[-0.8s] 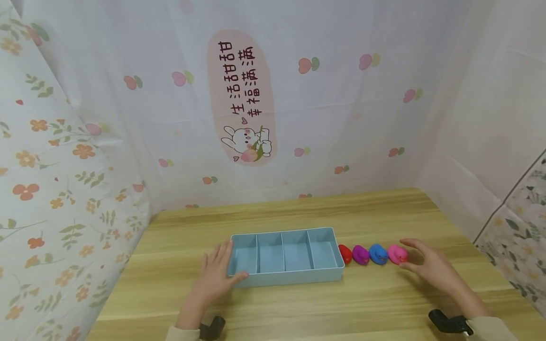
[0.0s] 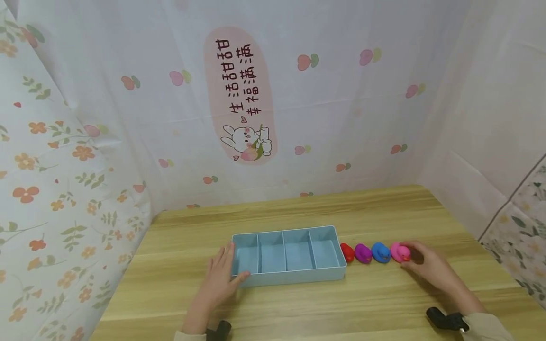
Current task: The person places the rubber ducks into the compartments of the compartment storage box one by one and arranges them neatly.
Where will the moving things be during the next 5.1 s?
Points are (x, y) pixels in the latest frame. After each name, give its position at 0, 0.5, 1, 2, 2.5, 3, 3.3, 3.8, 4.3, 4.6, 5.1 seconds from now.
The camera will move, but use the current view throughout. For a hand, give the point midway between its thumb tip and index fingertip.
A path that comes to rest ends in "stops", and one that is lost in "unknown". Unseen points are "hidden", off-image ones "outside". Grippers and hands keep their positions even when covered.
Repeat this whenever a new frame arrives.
pink rubber duck: (400, 252) (401, 253) (401, 249) (386, 239) (370, 234) (347, 233) (338, 232) (319, 229) (304, 230) (291, 232) (272, 233)
right hand: (404, 255) (405, 255) (409, 249) (391, 239) (376, 235) (352, 233) (342, 233) (324, 229) (310, 232) (296, 235) (278, 236)

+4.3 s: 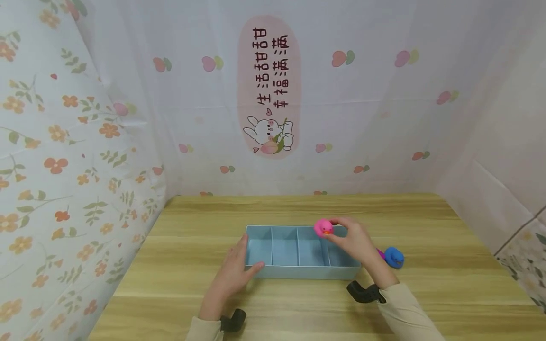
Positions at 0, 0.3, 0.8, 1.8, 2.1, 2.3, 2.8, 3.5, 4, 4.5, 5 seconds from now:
pink rubber duck: (323, 228) (310, 229) (292, 228) (262, 236) (259, 239) (259, 242) (257, 248) (258, 251) stops
right hand: (328, 231) (314, 232) (296, 231) (265, 239) (261, 243) (260, 246) (258, 249) (260, 253) (262, 254) (261, 249) (266, 243)

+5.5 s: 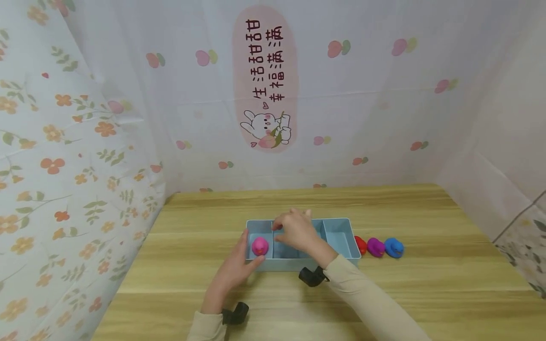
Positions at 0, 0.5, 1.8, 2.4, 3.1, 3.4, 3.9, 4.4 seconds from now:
right hand: (275, 237) (285, 237) (312, 236) (328, 233) (357, 231) (372, 230) (390, 232) (396, 233)

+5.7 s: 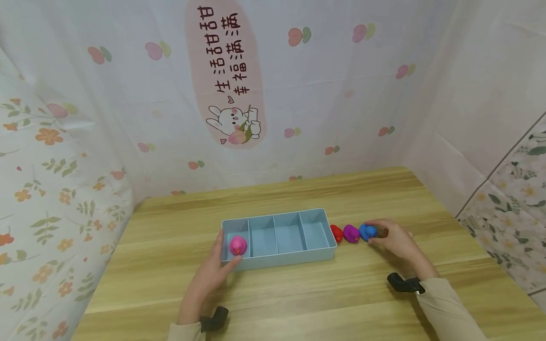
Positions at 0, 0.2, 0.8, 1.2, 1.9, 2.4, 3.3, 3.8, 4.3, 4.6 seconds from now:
blue rubber duck: (368, 231) (369, 231) (369, 228) (368, 222) (357, 216) (346, 213) (320, 216) (305, 217) (289, 220) (282, 221)
right hand: (370, 232) (371, 233) (373, 229) (370, 222) (361, 216) (348, 214) (323, 217) (306, 218) (292, 221) (284, 223)

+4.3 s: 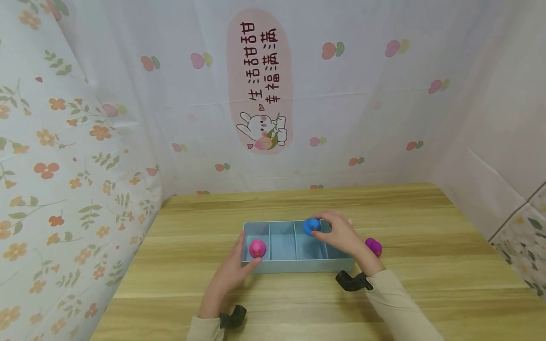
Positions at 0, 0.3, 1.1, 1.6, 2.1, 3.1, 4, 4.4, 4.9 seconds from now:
blue rubber duck: (312, 226) (305, 227) (286, 233) (283, 242) (281, 244) stops
right hand: (314, 228) (306, 229) (287, 235) (284, 245) (283, 247) (284, 251) (285, 240) (297, 234) (313, 232)

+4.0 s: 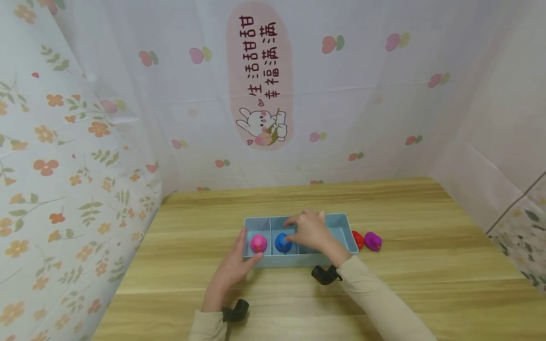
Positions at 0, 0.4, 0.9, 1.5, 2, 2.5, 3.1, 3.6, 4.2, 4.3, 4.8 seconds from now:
purple rubber duck: (373, 242) (373, 242) (373, 242) (373, 242) (373, 242) (373, 240) (374, 240) (374, 236) (371, 227) (368, 225) (354, 219)
right hand: (286, 235) (297, 229) (313, 227) (338, 226) (365, 229) (375, 237) (376, 242) (379, 239) (374, 229) (372, 226) (356, 221)

